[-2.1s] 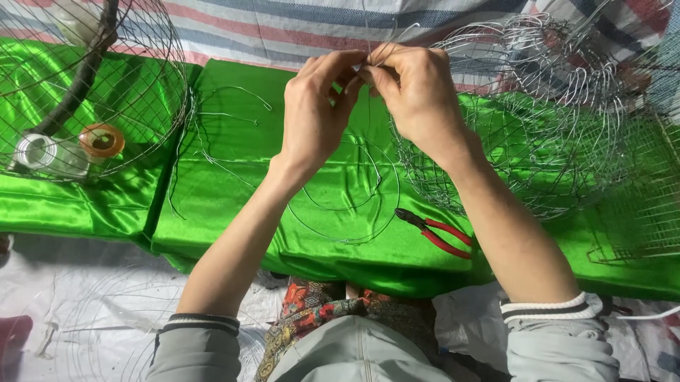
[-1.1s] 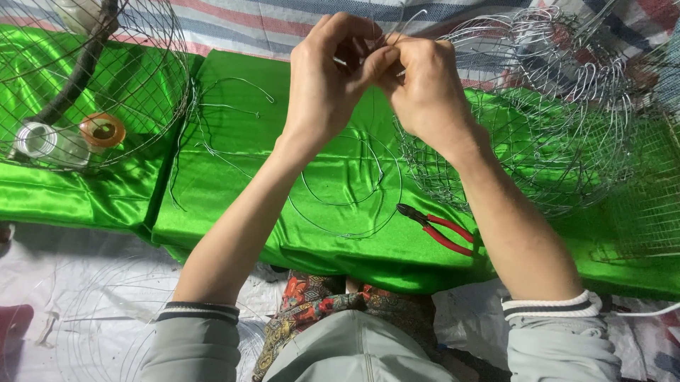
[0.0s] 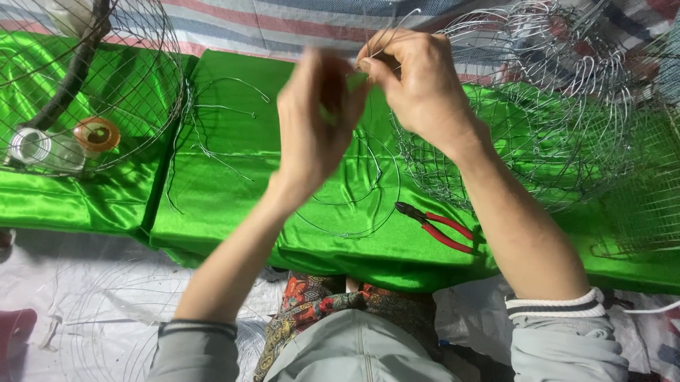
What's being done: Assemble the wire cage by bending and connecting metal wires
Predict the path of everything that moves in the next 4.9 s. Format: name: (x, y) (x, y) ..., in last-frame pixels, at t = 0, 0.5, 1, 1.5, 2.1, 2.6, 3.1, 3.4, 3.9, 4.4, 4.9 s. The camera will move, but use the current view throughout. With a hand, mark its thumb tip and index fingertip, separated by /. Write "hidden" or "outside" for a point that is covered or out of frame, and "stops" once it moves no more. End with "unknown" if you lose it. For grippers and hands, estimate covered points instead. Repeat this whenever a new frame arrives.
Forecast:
bunch of thin hooked wire strands: (367, 59) (366, 56) (370, 46) (370, 43) (375, 39) (378, 40) (375, 46) (377, 46) (377, 49) stops
small wire ring: (339, 167) (339, 167) (333, 177) (334, 180) (333, 178) (337, 172) (338, 170) (339, 170) stops
left hand: (368, 78)/(346, 80) (371, 196)/(365, 174) (371, 194)/(376, 185) (369, 195)/(378, 192) (367, 193)/(376, 193) (368, 193)/(374, 191) (366, 194)/(373, 190) (367, 194)/(373, 190) (364, 197)/(375, 192) stops
right hand: (356, 63)/(355, 61) (358, 58)/(355, 63) (364, 48)/(364, 60) (364, 43)/(362, 50) (368, 41)/(363, 44) (374, 43)/(367, 44) (371, 47)/(365, 53) (372, 48)/(361, 44) (375, 52)/(363, 56) stops

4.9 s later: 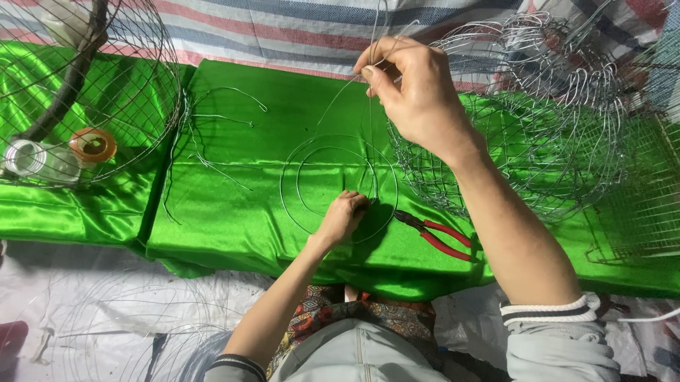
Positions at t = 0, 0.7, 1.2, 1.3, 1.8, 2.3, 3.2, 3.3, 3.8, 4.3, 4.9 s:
left hand: (363, 209)/(369, 204) (362, 210)/(369, 207) (351, 154)/(375, 152) (356, 152)/(373, 161) (357, 150)/(359, 167) (356, 153)/(366, 164) (360, 155)/(369, 169) (358, 155)/(367, 166) (355, 157)/(370, 164) (357, 159)/(369, 170) (358, 161)/(369, 173)

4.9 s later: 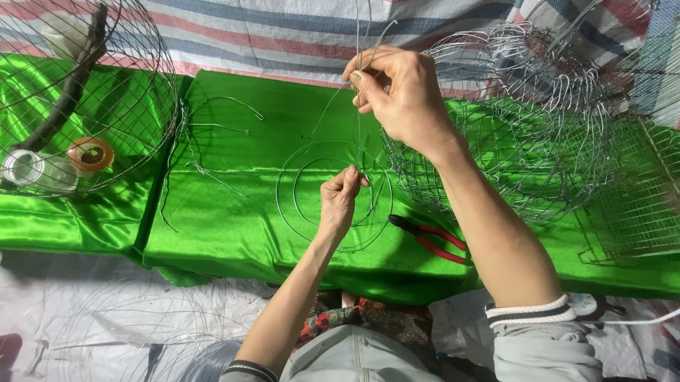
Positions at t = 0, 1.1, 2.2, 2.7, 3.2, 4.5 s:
bunch of thin hooked wire strands: (358, 74) (356, 73) (362, 74) (394, 41) (380, 59) (364, 81)
small wire ring: (333, 194) (333, 194) (333, 194) (321, 182) (330, 180) (338, 193)
left hand: (353, 171)/(364, 182) (349, 177)/(365, 185) (327, 190)/(330, 181) (282, 190)/(278, 184) (298, 197)/(293, 186) (291, 200)/(294, 189)
right hand: (351, 75)/(349, 78) (352, 75)/(347, 77) (357, 77)/(353, 79) (384, 37)/(379, 44) (376, 60)/(368, 64) (357, 83)/(352, 82)

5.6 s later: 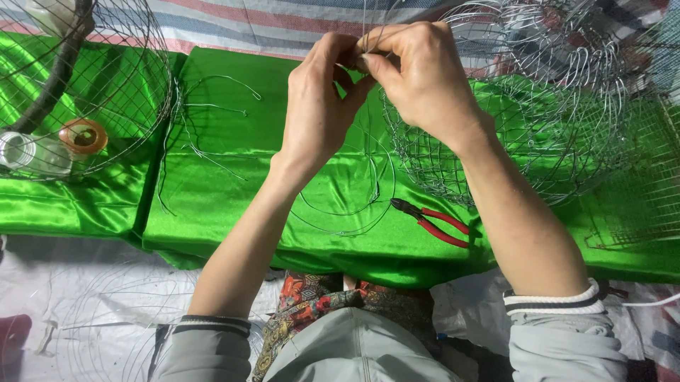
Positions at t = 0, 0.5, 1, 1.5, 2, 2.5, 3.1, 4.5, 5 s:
bunch of thin hooked wire strands: (364, 57) (360, 51) (358, 53) (387, 41) (400, 52) (402, 57) (400, 59) (406, 51) (422, 34)
twisted wire piece: (166, 164) (166, 164) (166, 164) (166, 164) (166, 164) (166, 164) (175, 148) (226, 140) (215, 138)
left hand: (370, 79)/(358, 57) (369, 68)/(356, 62) (360, 72)/(350, 60) (228, 153)/(231, 148) (226, 154)/(232, 150) (223, 152)/(225, 144) (172, 171)/(178, 177) (189, 159)/(192, 146) (218, 150)/(209, 135)
right hand: (359, 56)/(349, 46) (352, 54)/(345, 43) (350, 53)/(345, 46) (386, 38)/(379, 40) (396, 49)/(392, 50) (397, 54)/(394, 57) (396, 55)/(391, 61) (396, 52)/(394, 54) (418, 30)/(412, 33)

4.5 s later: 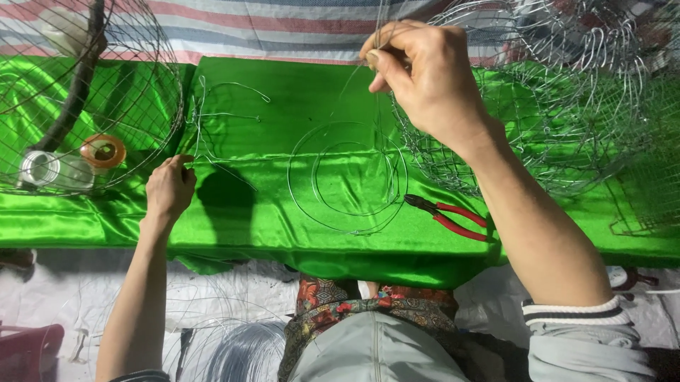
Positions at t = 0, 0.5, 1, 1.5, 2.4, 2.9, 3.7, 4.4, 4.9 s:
bunch of thin hooked wire strands: (376, 54) (391, 35) (423, 15) (328, 65) (328, 44) stops
twisted wire piece: (194, 157) (175, 164) stops
left hand: (187, 170)/(189, 157) (214, 160)/(204, 145) (302, 162)/(308, 149) (278, 78)/(283, 63) (346, 35)/(324, 42) (337, 29)/(338, 42) (343, 31)/(326, 26) (339, 26)/(331, 10) (337, 23)/(329, 17)
right hand: (366, 55)/(365, 58) (387, 32)/(381, 35) (420, 9)/(411, 15) (321, 66)/(321, 73) (314, 56)/(321, 58) (320, 58)/(308, 59) (317, 60)/(311, 60) (323, 38)/(300, 59) (310, 54)/(310, 53)

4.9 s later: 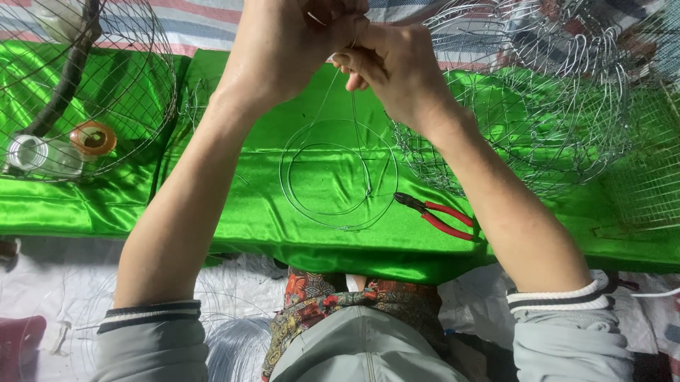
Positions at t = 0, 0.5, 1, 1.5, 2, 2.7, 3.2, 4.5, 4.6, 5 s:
bunch of thin hooked wire strands: (352, 45) (350, 48) (347, 45) (349, 55) (346, 52) (348, 60) (353, 59) (367, 45) stops
left hand: (362, 23)/(355, 17) (352, 32)/(345, 43) (341, 18)/(343, 33) (317, 117)/(323, 130) (361, 157)/(364, 142) (364, 164)/(365, 157) (362, 162)/(363, 159) (365, 151)/(374, 146) stops
right hand: (333, 52)/(332, 52) (336, 50)/(334, 56) (342, 49)/(335, 61) (337, 54)/(337, 65) (332, 54)/(333, 66) (338, 62)/(337, 69) (340, 62)/(338, 67) (355, 42)/(350, 50) stops

